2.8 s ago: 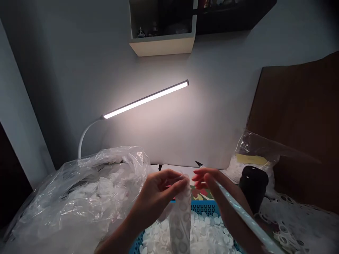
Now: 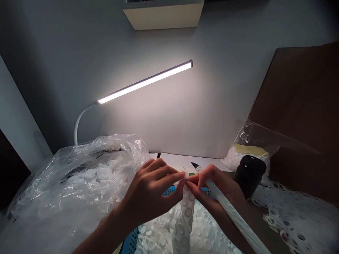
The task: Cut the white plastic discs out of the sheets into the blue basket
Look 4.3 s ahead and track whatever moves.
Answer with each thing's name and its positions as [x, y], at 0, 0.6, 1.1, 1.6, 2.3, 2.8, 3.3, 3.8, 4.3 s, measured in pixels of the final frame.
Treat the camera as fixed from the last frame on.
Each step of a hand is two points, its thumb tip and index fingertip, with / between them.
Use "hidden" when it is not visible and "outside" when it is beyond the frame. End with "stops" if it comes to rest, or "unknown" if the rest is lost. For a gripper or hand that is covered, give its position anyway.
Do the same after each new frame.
craft knife with long white-wrapped handle: [229, 208] [227, 208] [244, 207] [262, 198] [258, 208] [236, 221] [240, 216] [233, 221] [241, 202]
translucent white sheet of plastic discs: [184, 215] [183, 216] [194, 215] [202, 216] [170, 217] [174, 216] [173, 216] [172, 225] [171, 216]
left hand: [181, 183]/[187, 180] [183, 187]/[188, 187] [162, 172]/[158, 179] [180, 201]/[170, 202] [181, 172]/[184, 176] [182, 171]/[184, 179] [181, 172]/[182, 178] [185, 185]/[193, 185] [180, 172]/[183, 176]
right hand: [189, 183]/[202, 191] [190, 185]/[204, 193] [200, 178]/[217, 187] [201, 172]/[217, 176] [217, 174]/[218, 200] [190, 181]/[201, 209] [196, 178]/[206, 210] [189, 183]/[200, 216] [204, 181]/[215, 184]

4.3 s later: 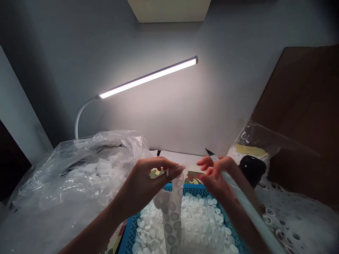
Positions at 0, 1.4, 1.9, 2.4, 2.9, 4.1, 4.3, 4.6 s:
craft knife with long white-wrapped handle: [243, 201] [241, 205] [255, 200] [242, 199] [250, 211] [239, 214] [238, 219] [260, 209]
translucent white sheet of plastic discs: [172, 212] [191, 213] [201, 211] [184, 213] [177, 210] [174, 218] [176, 220] [172, 213]
left hand: [182, 169]/[185, 173] [170, 168]/[172, 171] [162, 169]/[159, 173] [191, 184]/[185, 189] [182, 171]/[179, 175] [182, 180]/[180, 185] [184, 185]/[182, 191] [179, 171]/[175, 177]
right hand: [206, 179]/[217, 183] [194, 175]/[210, 179] [201, 171]/[218, 174] [194, 174]/[206, 177] [200, 176]/[198, 204] [195, 178]/[194, 204] [194, 180]/[193, 207] [213, 166]/[219, 195]

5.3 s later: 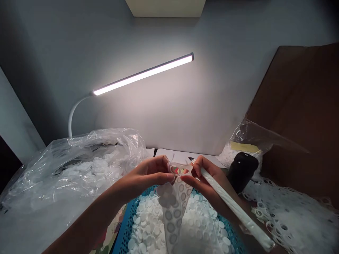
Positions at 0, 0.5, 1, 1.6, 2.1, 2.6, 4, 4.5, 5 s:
craft knife with long white-wrapped handle: [228, 200] [229, 200] [256, 191] [233, 201] [236, 206] [220, 197] [220, 203] [228, 191] [220, 195]
translucent white sheet of plastic discs: [174, 206] [177, 208] [194, 202] [185, 214] [173, 213] [170, 214] [164, 215] [158, 215] [172, 209]
left hand: [176, 177]/[174, 176] [170, 168]/[167, 148] [151, 174]/[157, 168] [176, 168]/[184, 177] [175, 170]/[173, 167] [177, 173]/[174, 168] [172, 168]/[167, 164] [177, 179]/[168, 169] [181, 179]/[179, 177]
right hand: [185, 175]/[201, 177] [183, 176]/[200, 177] [200, 171]/[220, 174] [186, 184]/[197, 187] [187, 177]/[186, 193] [182, 174]/[180, 191] [178, 178]/[178, 195] [196, 167]/[201, 178] unknown

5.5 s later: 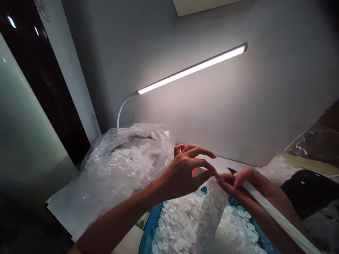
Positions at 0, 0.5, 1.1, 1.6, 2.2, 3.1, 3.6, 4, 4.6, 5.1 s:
craft knife with long white-wrapped handle: [270, 210] [302, 208] [320, 209] [293, 238] [257, 233] [255, 218] [263, 214] [242, 209] [238, 209] [234, 220]
translucent white sheet of plastic discs: [211, 214] [225, 220] [244, 228] [235, 238] [219, 224] [212, 212] [217, 214] [215, 210] [215, 215] [212, 217]
left hand: [218, 173]/[218, 176] [192, 141]/[194, 143] [217, 175]/[220, 168] [216, 188]/[223, 208] [207, 201]/[205, 206] [207, 196]/[206, 190] [206, 195]/[204, 184] [205, 190]/[205, 192] [205, 194]/[208, 192] [205, 203]/[213, 195]
right hand: [222, 182]/[239, 192] [246, 184]/[268, 196] [248, 172]/[270, 182] [222, 191]/[237, 200] [210, 208]/[222, 205] [221, 205]/[233, 207] [239, 187]/[240, 202] [226, 200]/[230, 199] [225, 202]/[212, 198] [223, 211]/[209, 203]

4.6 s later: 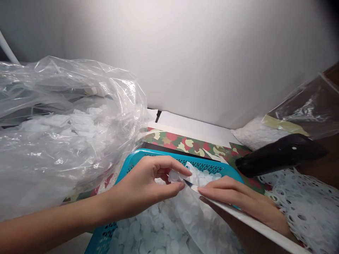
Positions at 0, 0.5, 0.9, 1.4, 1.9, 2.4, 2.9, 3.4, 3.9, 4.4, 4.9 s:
craft knife with long white-wrapped handle: [246, 219] [232, 226] [239, 233] [293, 206] [317, 194] [282, 205] [250, 225] [246, 224] [230, 233] [230, 232] [261, 223]
translucent white sheet of plastic discs: [201, 217] [196, 220] [199, 217] [205, 216] [198, 212] [199, 215] [197, 220] [197, 222] [195, 224] [194, 221] [201, 217]
left hand: [187, 184]/[191, 177] [187, 197]/[198, 183] [190, 195]/[189, 173] [186, 189]/[174, 167] [179, 177]/[166, 166] [189, 182]/[184, 174] [192, 195]/[196, 182] [191, 197]/[196, 183] [193, 204]/[198, 181] [187, 193]/[178, 176] [178, 187]/[172, 177]
right hand: [221, 201]/[200, 194] [212, 206]/[193, 198] [217, 212]/[200, 197] [249, 187]/[240, 176] [289, 182]/[292, 177] [230, 187]/[223, 183] [207, 201]/[198, 197] [204, 202]/[193, 198] [205, 212]/[187, 199] [212, 214]/[190, 193] [224, 206]/[212, 193]

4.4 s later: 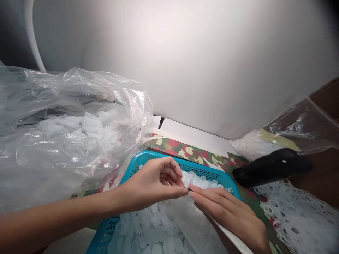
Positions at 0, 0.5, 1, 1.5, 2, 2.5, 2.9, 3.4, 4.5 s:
craft knife with long white-wrapped handle: [224, 229] [250, 222] [275, 199] [252, 216] [224, 231] [240, 227] [245, 227] [237, 228] [250, 231]
translucent white sheet of plastic discs: [193, 220] [199, 216] [195, 215] [194, 216] [196, 222] [196, 222] [196, 222] [193, 222] [199, 223]
left hand: [187, 195]/[180, 179] [179, 189]/[175, 180] [180, 184]/[173, 177] [187, 192]/[187, 179] [192, 185]/[188, 178] [193, 198]/[189, 187] [192, 196]/[190, 187] [188, 201]/[193, 194] [187, 205]/[198, 180]
right hand: [209, 214]/[191, 194] [220, 208]/[210, 195] [245, 184]/[236, 179] [217, 200]/[209, 190] [215, 218]/[202, 209] [220, 216]/[210, 207] [214, 210]/[208, 203] [210, 212]/[201, 204] [218, 207]/[203, 197]

